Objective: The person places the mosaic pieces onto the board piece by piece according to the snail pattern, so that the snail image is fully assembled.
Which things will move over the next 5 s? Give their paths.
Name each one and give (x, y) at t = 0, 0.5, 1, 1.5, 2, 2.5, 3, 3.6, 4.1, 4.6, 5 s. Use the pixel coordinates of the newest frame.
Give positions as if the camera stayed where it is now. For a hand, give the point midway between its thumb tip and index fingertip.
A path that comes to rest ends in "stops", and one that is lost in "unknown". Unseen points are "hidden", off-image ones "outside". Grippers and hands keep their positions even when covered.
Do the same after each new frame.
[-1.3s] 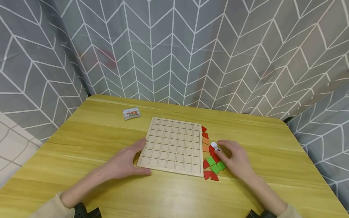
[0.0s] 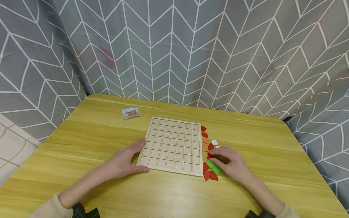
red quarter-circle tile: (209, 156) (211, 155) (215, 152) (215, 151) (215, 142) (200, 139) (191, 137) (190, 137) stops
right hand: (210, 159) (210, 159) (213, 154) (212, 154) (212, 144) (199, 139) (192, 138) (191, 138) (190, 141) (189, 141) (192, 140)

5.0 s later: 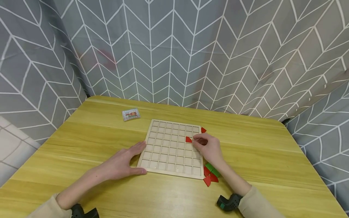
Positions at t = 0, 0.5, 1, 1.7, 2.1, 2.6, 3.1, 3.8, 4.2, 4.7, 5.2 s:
right hand: (192, 142) (213, 144) (212, 148) (211, 149) (214, 144) (214, 145) (213, 147) (212, 147) (211, 149) (211, 150) (207, 150)

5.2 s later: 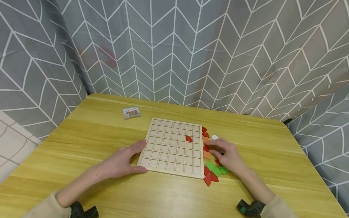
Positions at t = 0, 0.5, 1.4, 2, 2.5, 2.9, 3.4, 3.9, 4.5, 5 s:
red quarter-circle tile: (206, 148) (206, 151) (202, 145) (189, 145) stops
right hand: (208, 150) (205, 152) (202, 147) (187, 146) (188, 147) (188, 145) (190, 144) (205, 138) stops

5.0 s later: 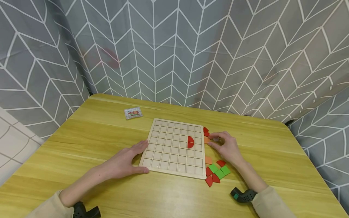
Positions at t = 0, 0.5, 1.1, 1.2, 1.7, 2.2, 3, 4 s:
orange square tile: (207, 140) (209, 137) (190, 136) (188, 136) (182, 137) stops
right hand: (208, 141) (210, 137) (191, 136) (189, 136) (182, 137) (184, 138) (184, 139) (210, 152)

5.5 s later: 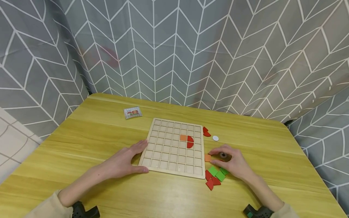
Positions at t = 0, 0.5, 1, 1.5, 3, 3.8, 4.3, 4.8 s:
orange square tile: (208, 158) (208, 150) (195, 142) (184, 140) (183, 144) stops
right hand: (210, 159) (211, 150) (198, 142) (186, 141) (184, 145) (211, 146) (221, 160) (222, 161)

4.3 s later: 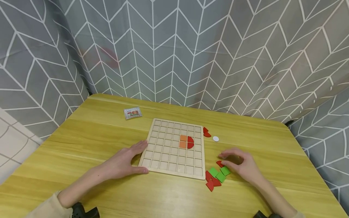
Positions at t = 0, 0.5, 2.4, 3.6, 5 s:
red quarter-circle tile: (220, 163) (219, 163) (212, 160) (182, 140) (176, 139)
right hand: (221, 161) (222, 162) (215, 164) (181, 141) (174, 139)

